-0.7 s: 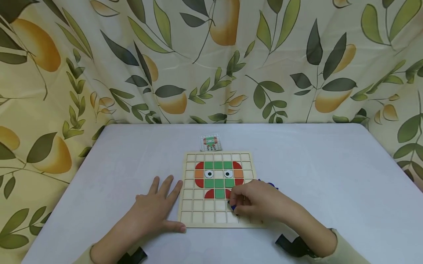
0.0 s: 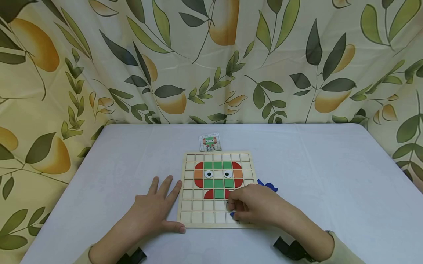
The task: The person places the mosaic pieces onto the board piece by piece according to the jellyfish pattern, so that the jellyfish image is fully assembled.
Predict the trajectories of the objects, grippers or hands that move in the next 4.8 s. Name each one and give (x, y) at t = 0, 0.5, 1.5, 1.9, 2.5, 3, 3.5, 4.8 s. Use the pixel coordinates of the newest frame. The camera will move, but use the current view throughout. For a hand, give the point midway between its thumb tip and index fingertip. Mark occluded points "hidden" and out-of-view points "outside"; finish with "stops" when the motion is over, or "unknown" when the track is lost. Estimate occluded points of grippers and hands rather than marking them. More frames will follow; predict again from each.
blue half-circle mosaic piece: (260, 183) (260, 183) (260, 183) (259, 183) (260, 182) (261, 178) (257, 180) (224, 204)
right hand: (240, 214) (240, 215) (268, 182) (266, 182) (267, 183) (267, 181) (264, 183) (231, 201)

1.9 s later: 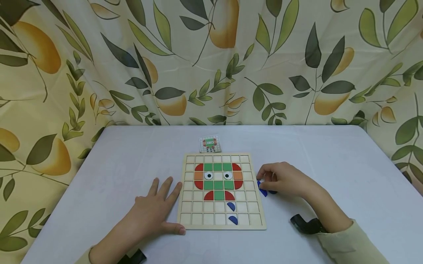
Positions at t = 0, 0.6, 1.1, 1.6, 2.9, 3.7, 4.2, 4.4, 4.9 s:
blue half-circle mosaic piece: (259, 184) (260, 183) (261, 179) (257, 182) (224, 205) (218, 207) stops
right hand: (266, 183) (267, 184) (267, 182) (264, 184) (231, 202) (229, 207) (226, 212) (224, 213) (227, 205)

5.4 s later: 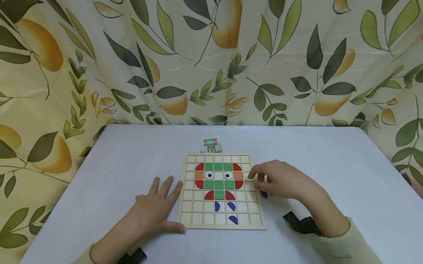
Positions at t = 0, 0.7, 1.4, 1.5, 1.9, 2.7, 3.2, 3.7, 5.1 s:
blue half-circle mosaic piece: (231, 206) (231, 206) (232, 206) (232, 204) (234, 195) hidden hidden hidden (234, 195)
blue half-circle mosaic piece: (233, 219) (233, 219) (233, 219) (233, 218) (236, 208) hidden hidden hidden (236, 208)
blue half-circle mosaic piece: (217, 206) (217, 206) (218, 206) (218, 204) (220, 196) stops
blue half-circle mosaic piece: (264, 194) (260, 176) (261, 173) (261, 173) (257, 169) (222, 206) stops
blue half-circle mosaic piece: (269, 184) (269, 184) (269, 184) (269, 184) (269, 184) (269, 184) (269, 184) (269, 184) (263, 175)
wooden grid mosaic board: (220, 190) (220, 190) (221, 189) (221, 188) (222, 181) stops
right hand: (259, 184) (267, 178) (267, 175) (267, 174) (263, 171) (228, 204) (232, 204) (233, 208) (270, 177)

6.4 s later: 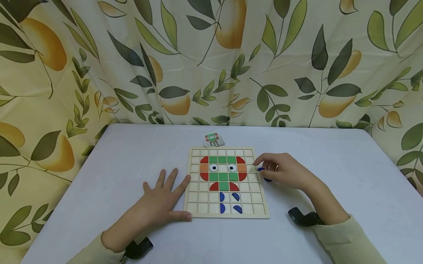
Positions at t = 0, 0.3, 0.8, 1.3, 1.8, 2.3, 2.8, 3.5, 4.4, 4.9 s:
blue half-circle mosaic piece: (260, 169) (251, 174) (227, 188) (213, 197) stops
right hand: (266, 171) (257, 177) (232, 189) (220, 196) (220, 194) (219, 197) (219, 197) (269, 172) (273, 183) (275, 179)

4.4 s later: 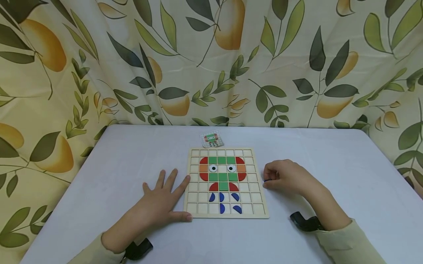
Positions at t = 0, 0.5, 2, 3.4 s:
blue half-circle mosaic piece: (267, 180) (266, 178) (243, 186) (211, 208)
right hand: (272, 183) (274, 179) (250, 185) (221, 202)

